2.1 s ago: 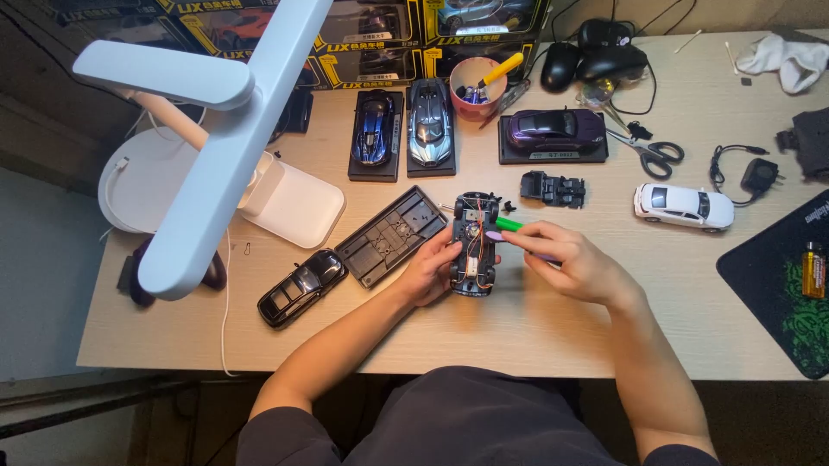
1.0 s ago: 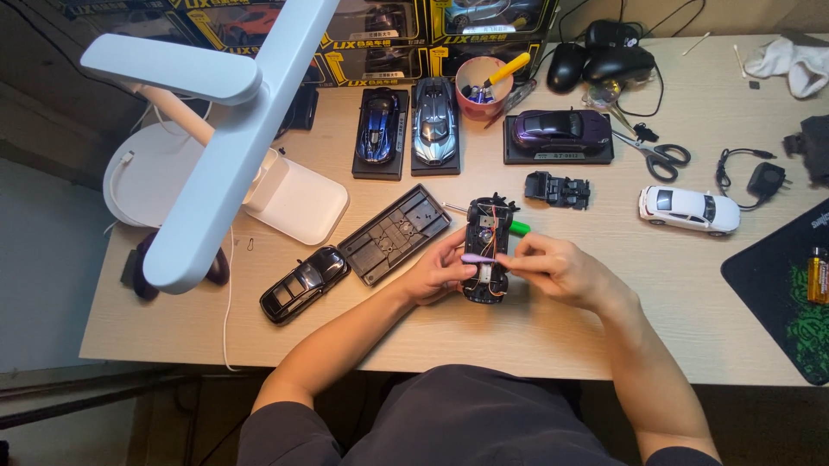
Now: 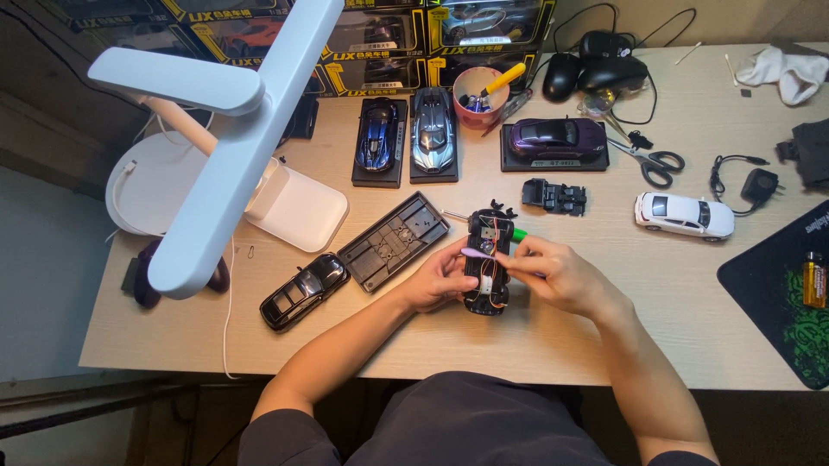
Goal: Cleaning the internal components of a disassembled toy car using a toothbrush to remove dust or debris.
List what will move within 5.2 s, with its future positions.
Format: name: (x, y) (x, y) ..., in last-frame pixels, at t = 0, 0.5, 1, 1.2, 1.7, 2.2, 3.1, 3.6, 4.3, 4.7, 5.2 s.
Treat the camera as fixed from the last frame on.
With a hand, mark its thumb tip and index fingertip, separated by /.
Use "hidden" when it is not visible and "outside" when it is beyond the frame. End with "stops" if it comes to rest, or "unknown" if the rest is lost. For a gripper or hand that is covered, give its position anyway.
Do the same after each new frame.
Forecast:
black toy car chassis with wires: (488, 261) (484, 250) (474, 237) (477, 240) (478, 244) (477, 240) (482, 245) stops
purple-headed toothbrush: (500, 259) (514, 242) (513, 260) (512, 253) (508, 268) (527, 238) (515, 245) stops
left hand: (476, 282)/(482, 235) (478, 274)/(479, 219) (471, 267)/(468, 208) (475, 272)/(471, 211) (472, 272)/(469, 216) (473, 272)/(469, 212) (475, 278)/(472, 216) (478, 279)/(475, 215) stops
right hand: (510, 270)/(499, 265) (523, 255)/(509, 243) (523, 266)/(509, 257) (523, 260)/(509, 255) (520, 272)/(508, 271) (536, 249)/(524, 228) (527, 250)/(516, 249) stops

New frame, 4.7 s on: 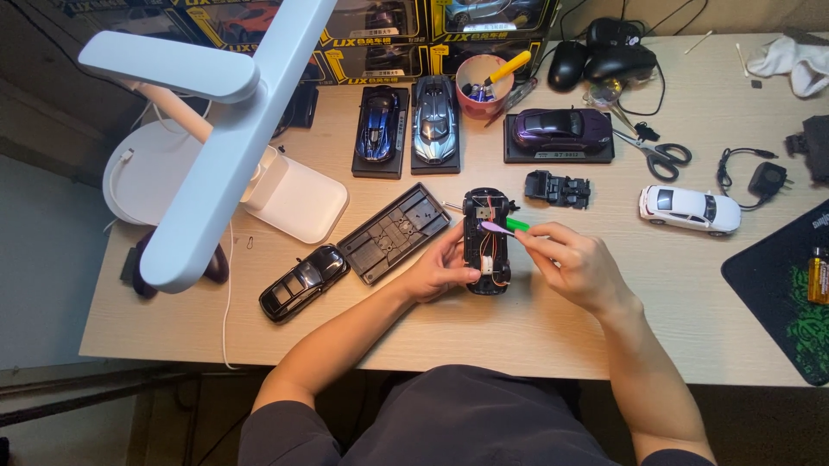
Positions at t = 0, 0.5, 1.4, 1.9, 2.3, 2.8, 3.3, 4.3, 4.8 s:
purple-headed toothbrush: (518, 237) (519, 237) (517, 240) (538, 222) (529, 237) (526, 245) (527, 255) (560, 217) (505, 247)
left hand: (481, 275)/(480, 209) (481, 275)/(480, 209) (480, 274)/(480, 207) (475, 257)/(478, 210) (467, 243)/(473, 213) (468, 243)/(471, 211) (471, 246)/(477, 212) (473, 279)/(477, 212) (482, 282)/(482, 209)
right hand: (530, 243)/(520, 244) (530, 243)/(519, 242) (529, 245)/(518, 244) (544, 233)/(533, 220) (537, 242)/(527, 238) (532, 252)/(523, 250) (530, 261)/(523, 260) (554, 236)/(550, 197) (526, 254)/(514, 252)

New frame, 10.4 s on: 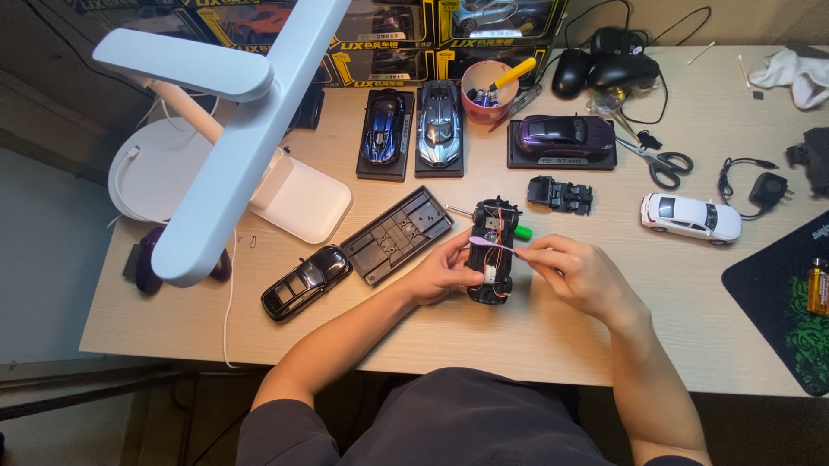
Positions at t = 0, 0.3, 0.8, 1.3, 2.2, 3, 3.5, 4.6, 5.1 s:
purple-headed toothbrush: (512, 250) (508, 254) (511, 252) (509, 258) (505, 270) (542, 218) (545, 216) (531, 220) (538, 219)
left hand: (486, 278)/(489, 222) (481, 278)/(484, 230) (485, 276)/(488, 223) (477, 279)/(479, 233) (482, 280)/(486, 225) (483, 270)/(481, 214) (485, 275)/(482, 212) (484, 261)/(489, 227) (484, 260)/(488, 226)
right hand: (528, 261)/(519, 260) (526, 266)/(518, 264) (528, 263)/(520, 263) (526, 268)/(518, 267) (522, 277)/(513, 279) (553, 236)/(542, 219) (557, 235)/(546, 220) (547, 233)/(532, 224) (555, 232)/(540, 222)

